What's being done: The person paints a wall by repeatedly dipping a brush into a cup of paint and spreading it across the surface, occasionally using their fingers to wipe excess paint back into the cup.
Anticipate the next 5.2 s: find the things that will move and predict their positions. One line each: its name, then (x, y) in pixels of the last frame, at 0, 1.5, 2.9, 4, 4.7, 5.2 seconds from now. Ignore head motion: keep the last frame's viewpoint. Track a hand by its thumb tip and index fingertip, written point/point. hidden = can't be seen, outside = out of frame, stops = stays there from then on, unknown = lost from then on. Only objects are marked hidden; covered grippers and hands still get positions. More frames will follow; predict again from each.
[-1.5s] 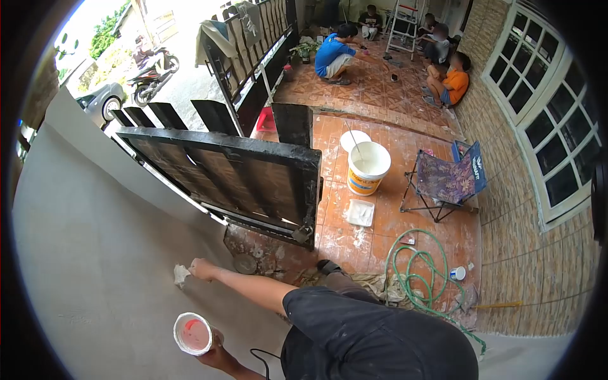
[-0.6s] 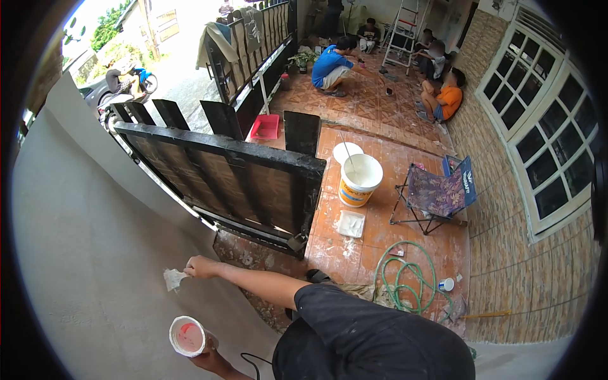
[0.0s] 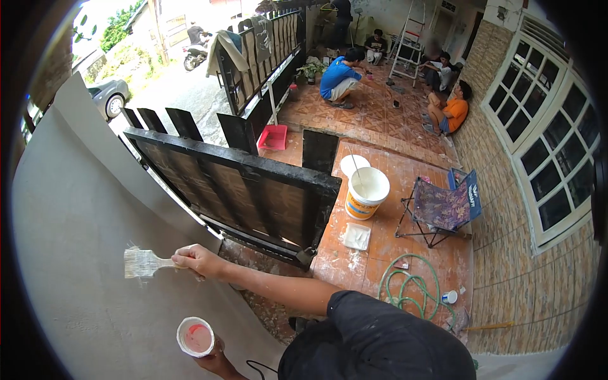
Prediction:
small paint cup with white rim: (197, 338) (200, 327) (226, 326) (229, 334) (220, 366) (220, 358)
wooden-handled paintbrush: (158, 263) (259, 270) (245, 318) (237, 318) (173, 328) (149, 320)
left hand: (213, 339)/(190, 337) (218, 332)/(195, 327) (247, 333)/(214, 314) (248, 338)/(209, 327) (240, 369)/(206, 362) (241, 363)/(209, 353)
right hand: (172, 257)/(180, 270) (272, 266)/(275, 277) (269, 318)/(257, 309) (261, 309)/(253, 300) (197, 329)/(182, 321) (175, 311)/(155, 315)

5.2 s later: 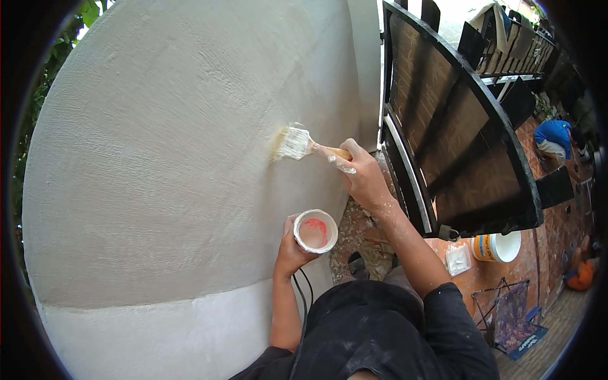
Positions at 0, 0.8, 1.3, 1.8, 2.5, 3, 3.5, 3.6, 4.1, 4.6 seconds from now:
small paint cup with white rim: (314, 232) (326, 239) (335, 233) (339, 222) (354, 232) (345, 224) (326, 224) (316, 227) (299, 247) (292, 272)
wooden-handled paintbrush: (308, 145) (318, 153) (340, 179) (403, 206) (388, 217) (385, 232) (371, 230) (374, 228) (359, 181) (339, 166)
left hand: (324, 252)/(312, 219) (334, 259)/(325, 226) (345, 252)/(327, 212) (344, 241)/(327, 203) (352, 242)/(345, 207) (350, 241)/(340, 204) (339, 240)/(319, 211) (329, 239)/(303, 215) (316, 258)/(284, 235) (316, 281)/(272, 262)
right hand: (341, 163)/(321, 147) (342, 170)/(328, 156) (360, 191)/(356, 186) (428, 222)/(419, 208) (415, 235)/(408, 219) (408, 247)/(397, 231) (389, 241)/(385, 225) (396, 240)/(390, 221) (375, 200)/(368, 190) (346, 173)/(346, 164)

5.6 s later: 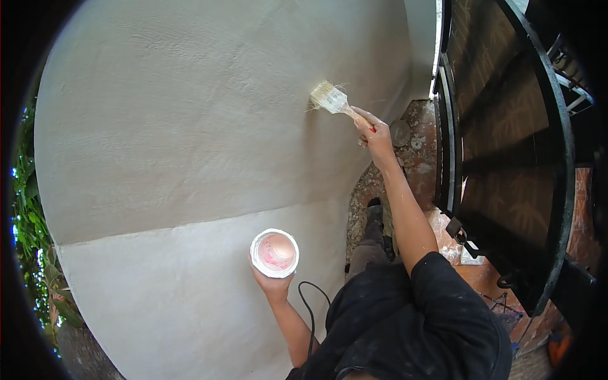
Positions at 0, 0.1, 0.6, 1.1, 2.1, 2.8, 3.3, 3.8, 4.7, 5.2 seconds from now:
small paint cup with white rim: (275, 254) (277, 248) (281, 240) (284, 237) (295, 250) (337, 239) (311, 232) (293, 231) (293, 213) (325, 197)
wooden-handled paintbrush: (343, 106) (341, 114) (358, 125) (369, 140) (361, 179) (356, 245) (382, 197) (401, 60) (360, 11) (373, 58)
left hand: (296, 265)/(259, 243) (297, 258)/(262, 236) (302, 250)/(267, 228) (306, 247)/(273, 222) (310, 260)/(276, 242) (346, 253)/(321, 227) (330, 246)/(288, 225) (311, 243)/(271, 225) (312, 227)/(279, 203) (337, 217)/(310, 180)
right hand: (356, 123)/(353, 111) (356, 125)/(352, 115) (364, 131)/(364, 127) (371, 145)/(371, 145) (376, 186)/(370, 187) (381, 249)/(371, 244) (410, 204)/(402, 199) (432, 79)/(419, 85) (378, 16)/(376, 24) outside

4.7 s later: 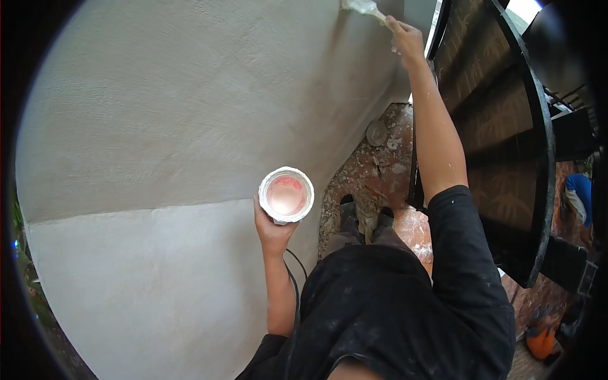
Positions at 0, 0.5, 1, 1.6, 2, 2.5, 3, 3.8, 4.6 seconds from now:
small paint cup with white rim: (286, 196) (322, 181) (333, 148) (368, 168) (351, 164) (333, 147) (299, 160) (308, 155) (298, 166)
wooden-handled paintbrush: (371, 9) (380, 53) (386, 115) (397, 180) (386, 177) (398, 59) (381, 58) (363, 12) (368, 48)
left hand: (305, 212)/(272, 185) (332, 202)/(308, 162) (335, 170)/(324, 132) (365, 192)/(369, 148) (349, 189)/(342, 144) (338, 169)/(317, 131) (308, 182)/(289, 151) (317, 178)/(298, 143) (307, 187)/(288, 156)
right hand: (387, 17)/(382, 24) outside (412, 125)/(408, 122) (412, 196)/(403, 180) (407, 194)/(402, 176) (424, 79)/(412, 77) (392, 61)/(395, 67) (379, 23)/(376, 31) (385, 62)/(378, 65)

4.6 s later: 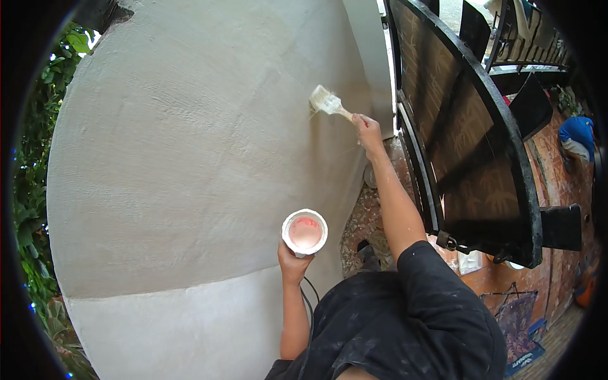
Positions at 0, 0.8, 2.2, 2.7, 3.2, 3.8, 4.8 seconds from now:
small paint cup with white rim: (305, 232) (296, 234) (320, 217) (322, 222) (318, 225) (337, 236) (357, 254)
wooden-handled paintbrush: (337, 107) (364, 141) (352, 82) (363, 143) (378, 169) (365, 250) (371, 260)
left hand: (317, 247)/(294, 225) (311, 248)/(288, 225) (335, 232)/(313, 208) (337, 237)/(314, 214) (330, 243)/(302, 218) (347, 253)/(317, 224) (365, 268)/(335, 249)
right hand: (354, 116)/(350, 120) (370, 138)/(373, 141) (361, 79)/(361, 83) (368, 139)/(375, 142) (402, 179)/(392, 180) (381, 264)/(380, 255) (368, 264)/(373, 259)

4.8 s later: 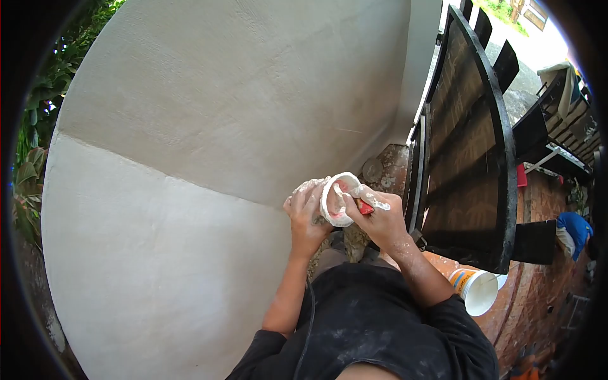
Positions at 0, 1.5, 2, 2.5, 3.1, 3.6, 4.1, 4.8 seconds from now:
small paint cup with white rim: (337, 199) (327, 132) (339, 125) (342, 128) (351, 133) (350, 131) (349, 130) (335, 147)
wooden-handled paintbrush: (351, 198) (391, 29) (387, 50) (376, 71) (373, 40) (377, 5) (379, 94) (378, 30)
left hand: (339, 219)/(320, 184) (328, 149)/(319, 123) (341, 144)/(336, 115) (343, 148)/(337, 119) (353, 153)/(347, 122) unknown
right hand: (347, 199)/(352, 198) (398, 38)/(401, 41) (389, 53)/(396, 56) (379, 78)/(381, 80) (378, 52)/(382, 47) (392, 15)/(394, 15) (380, 98)/(384, 97) (385, 38)/(379, 44)

